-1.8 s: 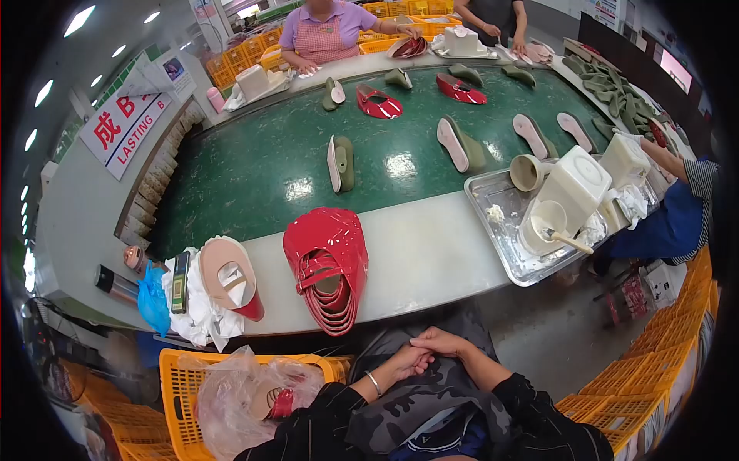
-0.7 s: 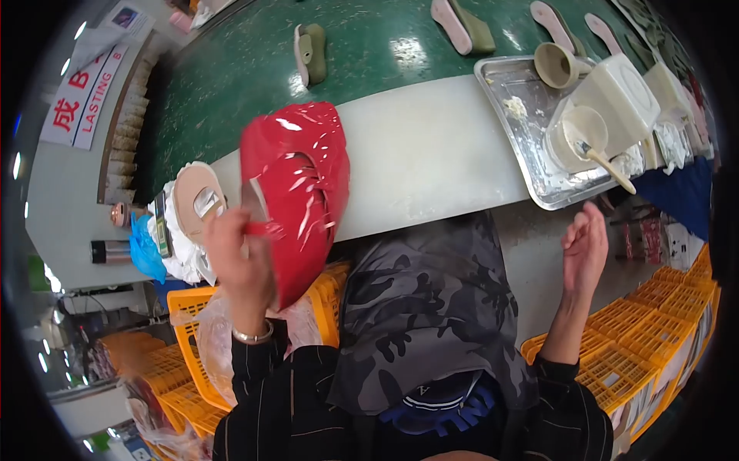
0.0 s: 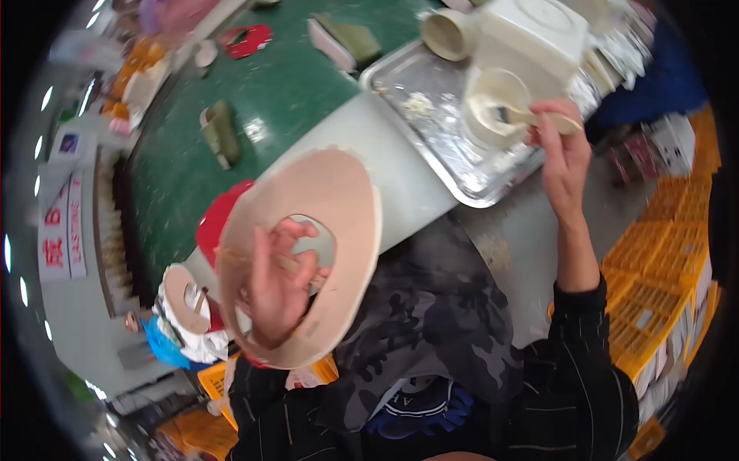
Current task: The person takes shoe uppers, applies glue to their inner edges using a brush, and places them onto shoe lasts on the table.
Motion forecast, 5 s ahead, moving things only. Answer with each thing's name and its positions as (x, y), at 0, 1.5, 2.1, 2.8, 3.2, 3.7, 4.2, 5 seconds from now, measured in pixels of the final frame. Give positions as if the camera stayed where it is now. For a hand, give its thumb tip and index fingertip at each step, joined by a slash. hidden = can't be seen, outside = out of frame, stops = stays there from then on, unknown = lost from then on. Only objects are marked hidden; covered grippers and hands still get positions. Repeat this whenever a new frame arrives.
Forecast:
red patent shoe upper: (300, 256) (336, 197) (334, 177) (345, 158) (349, 121) (346, 106) (276, 97) (240, 147)
wooden-handled glue brush: (533, 119) (561, 77) (594, 109) (585, 109) (584, 97) (575, 92) (548, 97) (532, 105)
left hand: (259, 229)/(298, 231) (436, 108)/(446, 121) (399, 84)/(444, 91) (419, 78)/(462, 74) (439, 62)/(445, 45) (445, 56)/(437, 29) (470, 88)/(430, 3) (448, 139)/(451, 70)
right hand: (545, 118)/(537, 104) (564, 80)/(575, 61) (622, 115)/(613, 96) (616, 104)/(607, 92) (609, 93)/(603, 82) (589, 87)/(595, 75) (554, 86)/(558, 75) (545, 96)/(549, 83)

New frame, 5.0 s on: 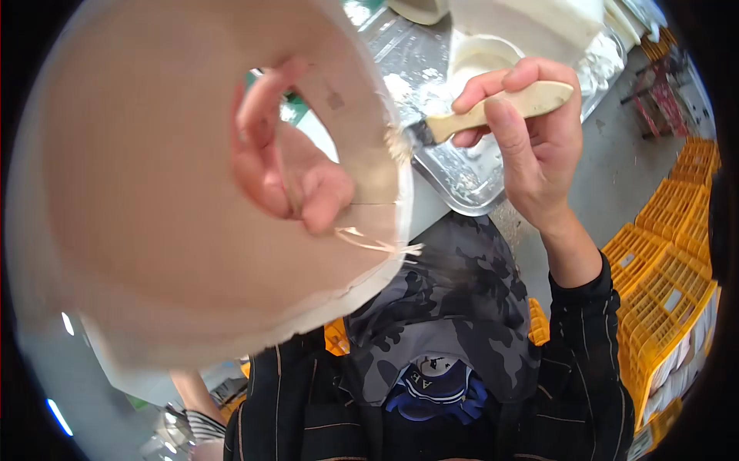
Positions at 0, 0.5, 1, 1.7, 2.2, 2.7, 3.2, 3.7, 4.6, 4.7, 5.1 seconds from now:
red patent shoe upper: (219, 173) (367, 58) (235, 104) (203, 134) (210, 138) stops
red patent shoe upper: hidden (211, 421) (211, 421) (211, 421) (251, 248) (301, 252) (333, 211) (335, 199) (327, 207) (335, 212) (364, 203)
wooden-handled glue brush: (479, 115) outside outside outside outside (532, 96) (553, 111) (546, 90) (567, 110) (581, 110) (586, 91)
left hand: (322, 225)/(244, 190) (200, 149)/(182, 121) (168, 151)/(161, 135) (123, 342)/(110, 315) (134, 379)/(134, 374) (279, 304)/(290, 239) (410, 201)/(399, 238) (449, 177)/(428, 214) (391, 114)/(408, 129) (391, 106)/(410, 121) (380, 74)/(406, 92)
right hand: (499, 98)/(508, 71) outside outside outside outside (537, 100)/(532, 82) (585, 107)/(560, 77) (522, 100)/(518, 58) (594, 142)/(587, 90) (601, 143)/(594, 87) (597, 123)/(609, 90)

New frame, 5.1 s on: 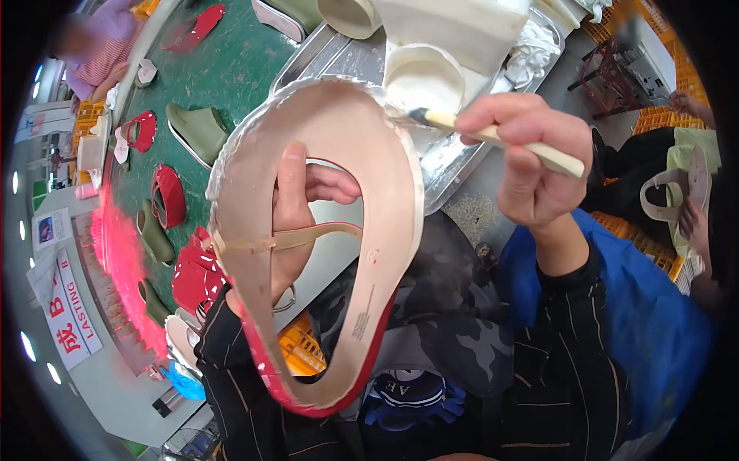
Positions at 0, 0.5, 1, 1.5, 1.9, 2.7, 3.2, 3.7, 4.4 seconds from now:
red patent shoe upper: (316, 236) (324, 181) (321, 143) (313, 108) (276, 65) (349, 9) (278, 78) (258, 127) (308, 260)
wooden-handled glue brush: (485, 134) (522, 110) (529, 102) (501, 136) (461, 137) (488, 93) (608, 31) (545, 111) (577, 120)
left hand: (298, 140)/(326, 148) (266, 117)/(327, 111) (280, 91)/(316, 69) (275, 59)/(296, 45) (218, 14)/(248, 16) (383, 60)/(386, 50) (386, 98)/(376, 71) (378, 98)/(377, 77) (380, 80)/(384, 60)
right hand: (497, 165)/(511, 127) (566, 108)/(553, 81) (559, 77)/(551, 58) (504, 124)/(517, 101) (475, 155)/(426, 136) (484, 114)/(455, 103) (628, 53)/outside (502, 150)/(520, 74) (603, 107)/(573, 70)

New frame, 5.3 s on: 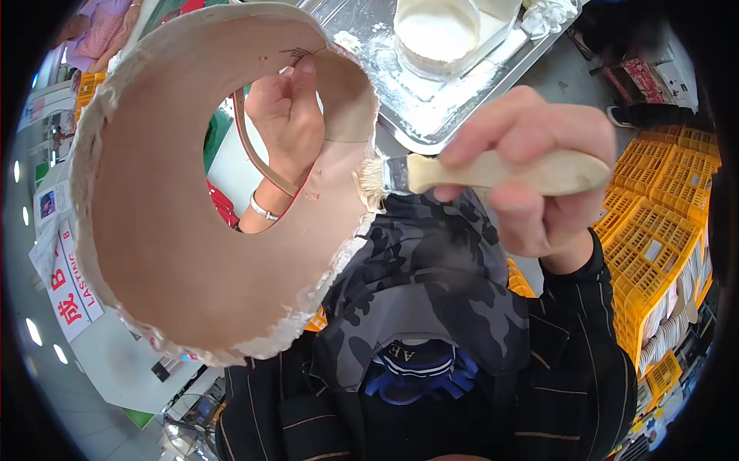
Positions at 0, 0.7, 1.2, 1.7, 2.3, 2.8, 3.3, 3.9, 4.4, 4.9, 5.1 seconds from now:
red patent shoe upper: (225, 179) (266, 185) (250, 155) (247, 178) (388, 26) (123, 251) (149, 273) (163, 275) stops
red patent shoe upper: (219, 242) (219, 242) (219, 242) (219, 242) (219, 242) (219, 242) (219, 242) (219, 242) (229, 246) (227, 266) (230, 308)
wooden-handled glue brush: (485, 173) (451, 166) (417, 154) (474, 159) (539, 149) outside hidden hidden outside outside (498, 9)
left hand: (306, 63)/(306, 42) (339, 107)/(342, 93) (350, 109)/(357, 87) (351, 97)/(356, 81) (330, 109)/(324, 83) (132, 269)/(137, 255) (148, 285)/(153, 286) (135, 270)/(137, 267) (224, 291)/(209, 287) (227, 323)/(222, 316) (184, 334)/(182, 317)
right hand: (501, 206)/(507, 127) (430, 169)/(433, 148) (393, 164)/(398, 142) (496, 134)/(489, 119) (643, 111)/(604, 99) unknown

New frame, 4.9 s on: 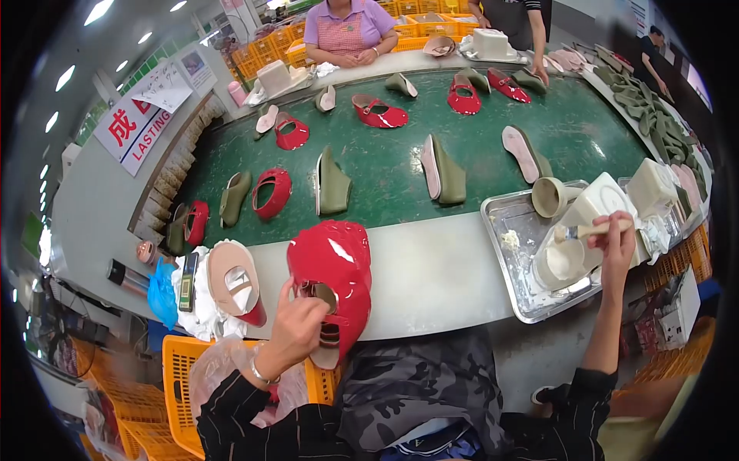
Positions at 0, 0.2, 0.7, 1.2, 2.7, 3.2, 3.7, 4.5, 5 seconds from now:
red patent shoe upper: (328, 282) (317, 309) (415, 289) (472, 281) (498, 259) (515, 237) (524, 217) (528, 206) (501, 200)
wooden-handled glue brush: (591, 229) (591, 255) (574, 259) (587, 256) (607, 272) (597, 276) (600, 261) (583, 273) (576, 249)
left hand: (315, 315)/(326, 306) (311, 283)/(319, 273) (453, 255)/(470, 277) (525, 263)/(524, 275) (527, 225)/(538, 239) (535, 221)/(542, 216) (549, 226)/(546, 192) (554, 241)/(564, 189) (519, 205)/(523, 174)
right hand: (616, 219)/(610, 216) (605, 255)/(602, 247) (576, 265)/(578, 256) (628, 264)/(620, 252) (626, 278)/(624, 267) (617, 276)/(615, 269) (611, 260)/(618, 252) (607, 266)/(598, 257) (582, 254)/(592, 245)

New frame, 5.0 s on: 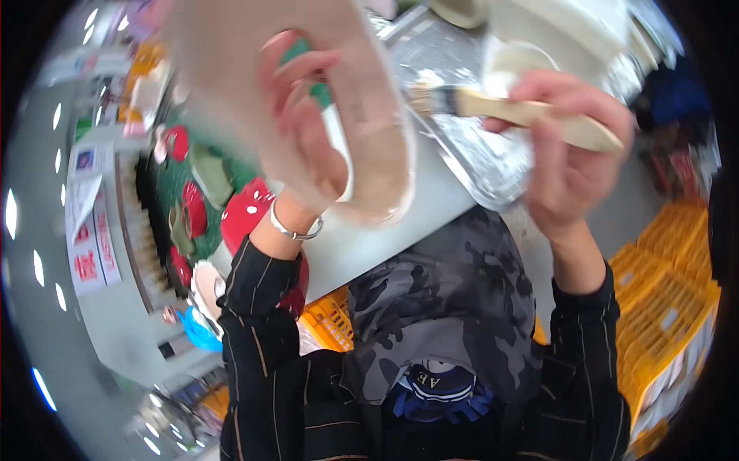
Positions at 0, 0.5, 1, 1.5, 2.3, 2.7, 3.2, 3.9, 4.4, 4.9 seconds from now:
red patent shoe upper: (294, 98) (217, 150) (226, 157) stops
red patent shoe upper: (248, 217) (248, 217) (248, 217) (247, 265) (278, 280) (316, 268) (321, 267) (375, 193) (386, 179) (377, 183)
wooden-handled glue brush: (514, 112) outside outside outside (489, 111) (539, 169) (583, 170) (581, 145) (601, 156) (600, 159)
left hand: (288, 110)/(279, 37) (196, 150)/(195, 127) (190, 201)/(187, 191) (249, 298)/(244, 287) (247, 255)/(282, 254) (292, 231)/(334, 229) (313, 217)/(353, 226) (414, 162)/(431, 181) (435, 144)/(448, 157) (387, 120)/(423, 123)

